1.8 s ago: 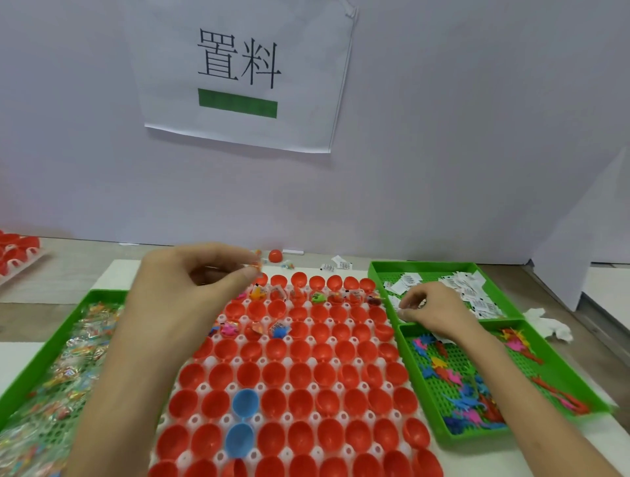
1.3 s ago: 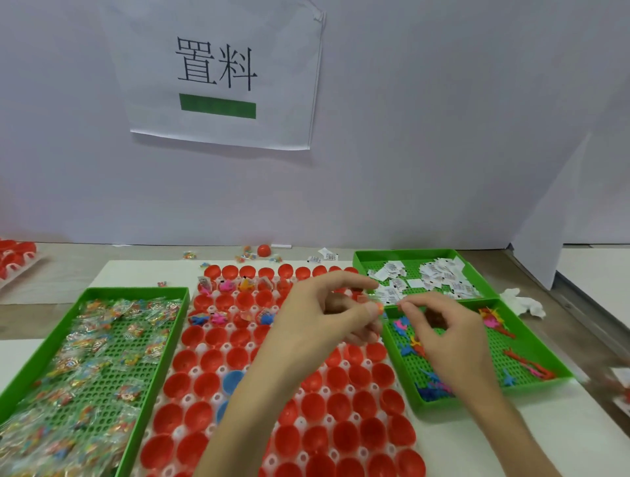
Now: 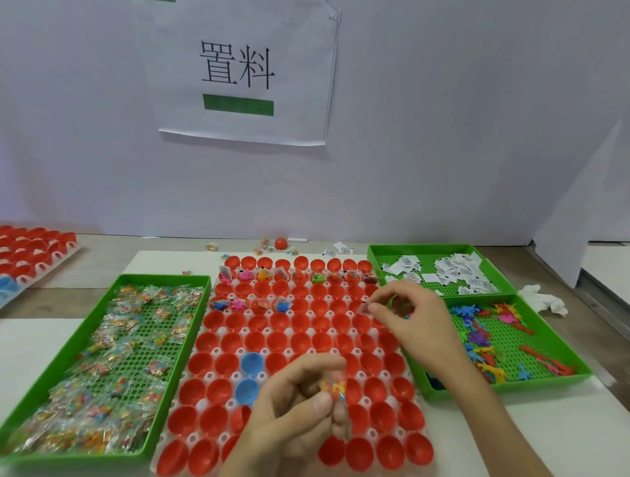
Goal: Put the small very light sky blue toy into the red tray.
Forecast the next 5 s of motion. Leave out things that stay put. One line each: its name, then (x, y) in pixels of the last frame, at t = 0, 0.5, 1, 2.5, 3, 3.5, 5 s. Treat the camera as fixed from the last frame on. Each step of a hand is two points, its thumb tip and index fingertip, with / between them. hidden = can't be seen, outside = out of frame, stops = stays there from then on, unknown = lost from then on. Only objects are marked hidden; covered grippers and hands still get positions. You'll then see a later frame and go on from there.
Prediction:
clear packet of colorful pieces: (334, 388) (321, 371) (333, 384) hidden (336, 408) (342, 405) hidden
small white printed sachet: (364, 308) (331, 357) (328, 369) (329, 382) (332, 387) (330, 386) (334, 369)
small red-orange toy: hidden hidden hidden (346, 381) (342, 387) (338, 387) (328, 364)
left hand: (341, 436)/(330, 443) (347, 379)/(339, 348) (327, 375)/(327, 347) (334, 380)/(338, 351) unknown
right hand: (367, 307)/(367, 308) (338, 353)/(340, 350) (335, 353)/(337, 348) (354, 382)/(359, 383) (351, 380)/(357, 376) (344, 378)/(351, 373) (333, 373)/(327, 354)

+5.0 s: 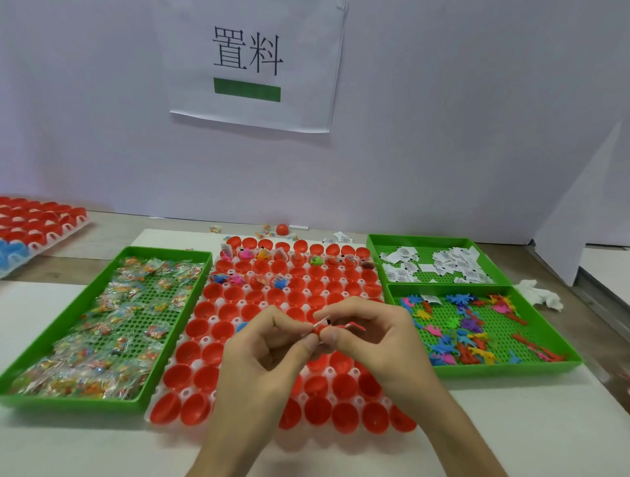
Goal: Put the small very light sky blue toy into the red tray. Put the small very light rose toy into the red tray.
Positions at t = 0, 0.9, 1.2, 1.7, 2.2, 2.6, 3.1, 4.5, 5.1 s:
small white printed sachet: (322, 324) (292, 280) (293, 284) stops
small red-orange toy: (319, 331) hidden hidden (295, 285) stops
clear packet of colorful pieces: hidden hidden hidden hidden hidden hidden hidden (327, 342) (317, 352)
small white printed sachet: hidden hidden hidden hidden (400, 275) (402, 269) (390, 290) (336, 348) (317, 345)
left hand: (320, 338)/(316, 342) (250, 313)/(257, 310) (247, 311)/(255, 309) (235, 310)/(244, 305) (167, 303)/(175, 286) (164, 304)/(173, 298) (141, 292)/(154, 283) (324, 342)/(326, 332) (314, 345)/(315, 330)
right hand: (322, 331)/(318, 315) (289, 278)/(290, 272) (291, 283)/(288, 280) (299, 264)/(296, 261) (397, 276)/(396, 271) (402, 271)/(402, 270) (381, 297)/(384, 286) (307, 356)/(336, 353) (319, 334)/(322, 341)

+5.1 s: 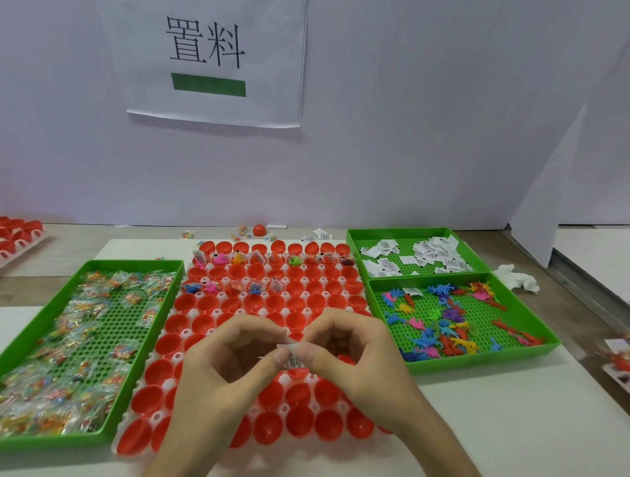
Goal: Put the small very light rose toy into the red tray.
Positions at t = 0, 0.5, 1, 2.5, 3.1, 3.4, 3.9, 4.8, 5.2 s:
small white printed sachet: (292, 356) (289, 350) (290, 349) (309, 336) hidden hidden hidden hidden (297, 285)
small pink toy: hidden hidden hidden (301, 342) (301, 279) (293, 283) (293, 289) stops
left hand: (290, 356)/(290, 340) (280, 352)/(280, 332) (279, 350)/(279, 334) (291, 356)/(295, 337) (229, 320)/(237, 318) (213, 319)/(224, 314) stops
right hand: (293, 345)/(299, 350) (409, 322)/(410, 314) (407, 324)/(413, 328) (298, 348)/(301, 331) (296, 276)/(294, 269) (293, 278)/(285, 274) (298, 282)/(287, 285) (290, 274)/(284, 271) (323, 275)/(308, 271)

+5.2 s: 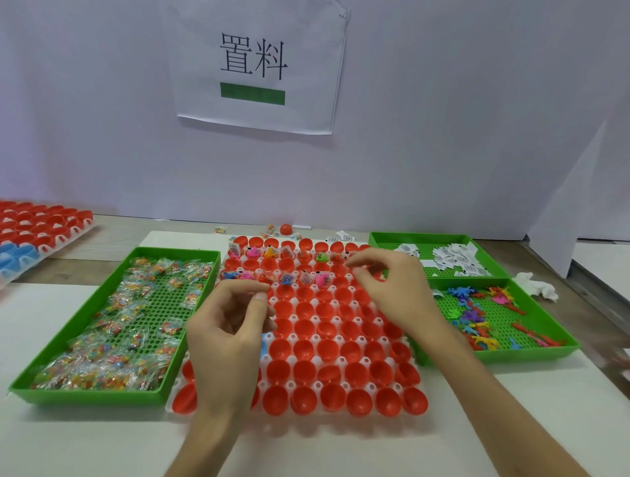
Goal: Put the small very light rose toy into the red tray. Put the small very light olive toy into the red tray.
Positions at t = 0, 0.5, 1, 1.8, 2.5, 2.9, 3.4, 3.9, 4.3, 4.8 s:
clear packet of colorful pieces: hidden hidden hidden hidden (190, 257) (268, 241) (376, 212) (365, 225) (363, 240) (356, 227)
small white printed sachet: hidden hidden hidden hidden hidden hidden hidden hidden (376, 211) (352, 211)
left hand: (258, 294)/(269, 292) (246, 276)/(259, 273) (208, 275)/(200, 273) (187, 261)/(183, 263) (191, 261)/(190, 250) (270, 248)/(264, 238) (375, 211)/(373, 207) (360, 224)/(367, 219) (359, 235)/(363, 232) (346, 202)/(366, 209)
right hand: (354, 268)/(341, 263) (430, 285)/(419, 279) (440, 290)/(429, 290) (446, 287)/(432, 288) (429, 289)/(419, 286) (451, 287)/(442, 282) (420, 260)/(415, 260) (424, 251)/(417, 264) (375, 210)/(374, 205) (365, 220)/(351, 203)

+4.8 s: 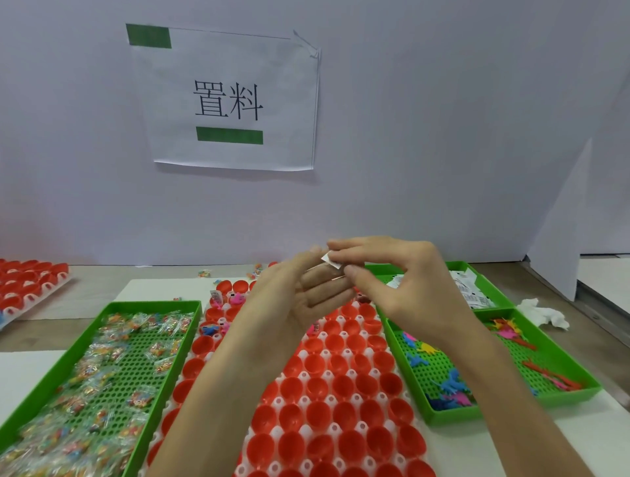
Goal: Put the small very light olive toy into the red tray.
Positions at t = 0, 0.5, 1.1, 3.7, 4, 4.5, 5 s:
clear packet of colorful pieces: (338, 276) (329, 263) (343, 268) (362, 271) (346, 252) (331, 249) (327, 250)
small white printed sachet: (332, 260) (321, 256) (337, 258) (372, 249) (367, 244) (353, 243) (349, 245)
small yellow toy: (427, 348) (427, 348) (427, 347) (369, 257) (357, 249) (340, 249) (334, 249)
left hand: (324, 250)/(348, 255) (318, 256)/(326, 244) (332, 255)/(342, 246) (377, 275)/(395, 253) (357, 261)/(368, 240) (341, 259)/(342, 251) (333, 262)/(334, 254)
right hand: (347, 268)/(330, 251) (396, 231)/(376, 195) (425, 357)/(418, 347) (363, 262)/(379, 250) (354, 252)/(360, 237) (342, 245)/(353, 242) (338, 256)/(337, 244)

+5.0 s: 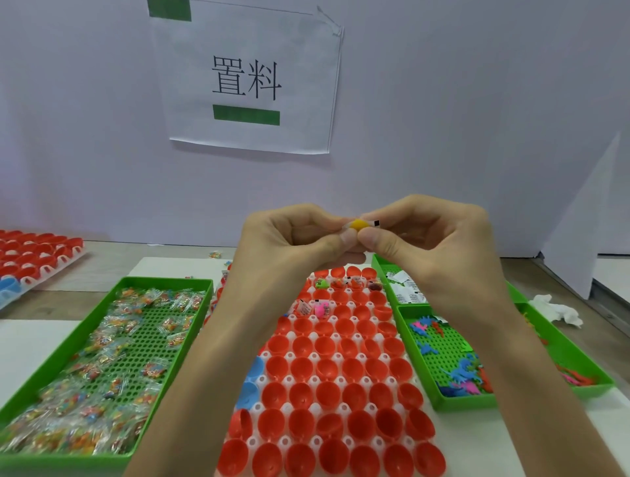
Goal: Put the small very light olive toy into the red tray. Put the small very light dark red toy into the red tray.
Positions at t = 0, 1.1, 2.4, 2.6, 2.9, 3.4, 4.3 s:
small white printed sachet: (372, 223) (340, 304) hidden hidden hidden hidden hidden
small yellow toy: (359, 224) (340, 309) (341, 311) (341, 311) (340, 311) (339, 310) (345, 309)
left hand: (355, 239)/(355, 233) (194, 205)/(211, 205) (165, 229)/(180, 231) (177, 230)/(189, 233) (174, 243)/(185, 246) (180, 287)/(187, 287) (196, 313)/(199, 304)
right hand: (361, 233)/(360, 221) (338, 303)/(336, 308) (344, 303)/(342, 305) (343, 303)/(340, 307) (341, 300)/(335, 306) (343, 301)/(337, 304) (406, 297)/(405, 293)

